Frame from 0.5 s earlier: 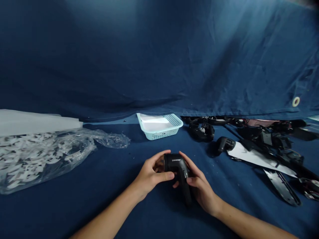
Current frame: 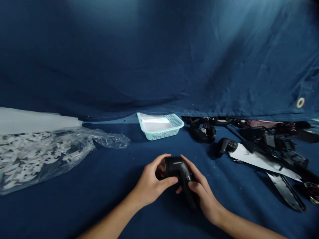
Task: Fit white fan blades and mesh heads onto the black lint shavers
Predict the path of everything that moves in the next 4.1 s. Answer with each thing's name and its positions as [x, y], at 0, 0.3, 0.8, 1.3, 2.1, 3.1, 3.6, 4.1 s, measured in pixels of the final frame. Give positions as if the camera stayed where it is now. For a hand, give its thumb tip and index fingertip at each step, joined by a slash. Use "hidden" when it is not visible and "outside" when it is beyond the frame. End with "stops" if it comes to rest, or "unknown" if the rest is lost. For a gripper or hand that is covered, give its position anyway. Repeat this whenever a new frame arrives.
black lint shaver with metal mesh head: [181, 173] [183, 174] [184, 178] [179, 176] [180, 174] [192, 197] [195, 204] [189, 177]
left hand: [178, 179]/[172, 157] [179, 182]/[172, 158] [178, 177]/[171, 156] [171, 164]/[170, 158] [171, 163]/[171, 157] [201, 207]/[186, 173] [191, 205]/[194, 188] [180, 178]/[176, 152]
right hand: [188, 181]/[182, 158] [191, 183]/[184, 159] [191, 172]/[181, 160] [197, 217]/[179, 158] [186, 215]/[181, 163] [184, 173]/[170, 191] [184, 179]/[177, 191] [191, 166]/[177, 159]

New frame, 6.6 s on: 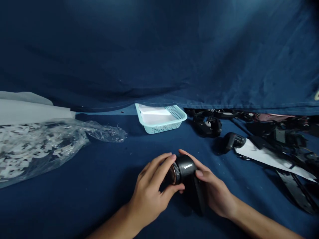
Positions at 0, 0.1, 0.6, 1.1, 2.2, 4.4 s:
black lint shaver with metal mesh head: [190, 176] [190, 175] [188, 173] [184, 171] [182, 199] [177, 198]
left hand: [178, 181]/[175, 158] [179, 182]/[175, 160] [178, 182]/[173, 158] [168, 161]/[164, 154] [184, 189]/[174, 151] [166, 167]/[168, 163]
right hand: [195, 172]/[181, 152] [196, 174]/[182, 152] [195, 180]/[183, 152] [193, 155]/[173, 162] [189, 162]/[179, 162] unknown

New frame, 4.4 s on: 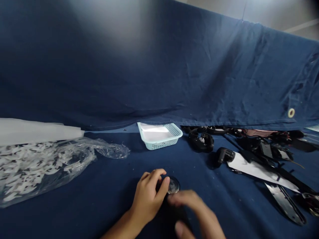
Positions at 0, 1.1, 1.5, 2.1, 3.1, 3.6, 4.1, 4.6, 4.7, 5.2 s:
black lint shaver with metal mesh head: [176, 207] [188, 195] [192, 197] [192, 195] [196, 200] stops
left hand: [166, 179]/[167, 175] [185, 205]/[171, 175] [184, 212]/[174, 181] [180, 200]/[176, 178] [184, 205]/[181, 178] [184, 204]/[181, 177] [180, 203]/[180, 182] [182, 210]/[182, 189] [183, 209]/[182, 189] [183, 207]/[184, 190]

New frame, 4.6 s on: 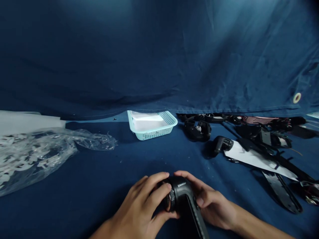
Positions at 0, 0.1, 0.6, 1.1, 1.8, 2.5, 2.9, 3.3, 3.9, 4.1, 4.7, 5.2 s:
left hand: [170, 211]/[170, 188] [170, 209]/[170, 187] [171, 208]/[172, 188] [174, 213]/[171, 200] [176, 212]/[172, 193] [176, 210]/[170, 191] [176, 209]/[171, 188] stops

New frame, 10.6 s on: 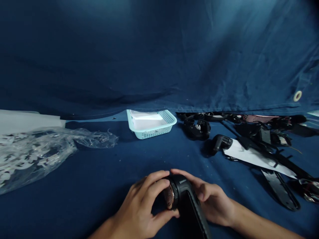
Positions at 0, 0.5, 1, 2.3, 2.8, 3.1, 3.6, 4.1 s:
black lint shaver with metal mesh head: [187, 200] [187, 201] [187, 200] [189, 194] [194, 200] [193, 202] [191, 210] [190, 210]
right hand: [201, 202]/[172, 173] [200, 200]/[171, 173] [199, 199]/[172, 174] [190, 171]/[172, 170] [187, 168]/[176, 194] [186, 170]/[169, 174] [185, 184]/[171, 184] [184, 182]/[171, 182]

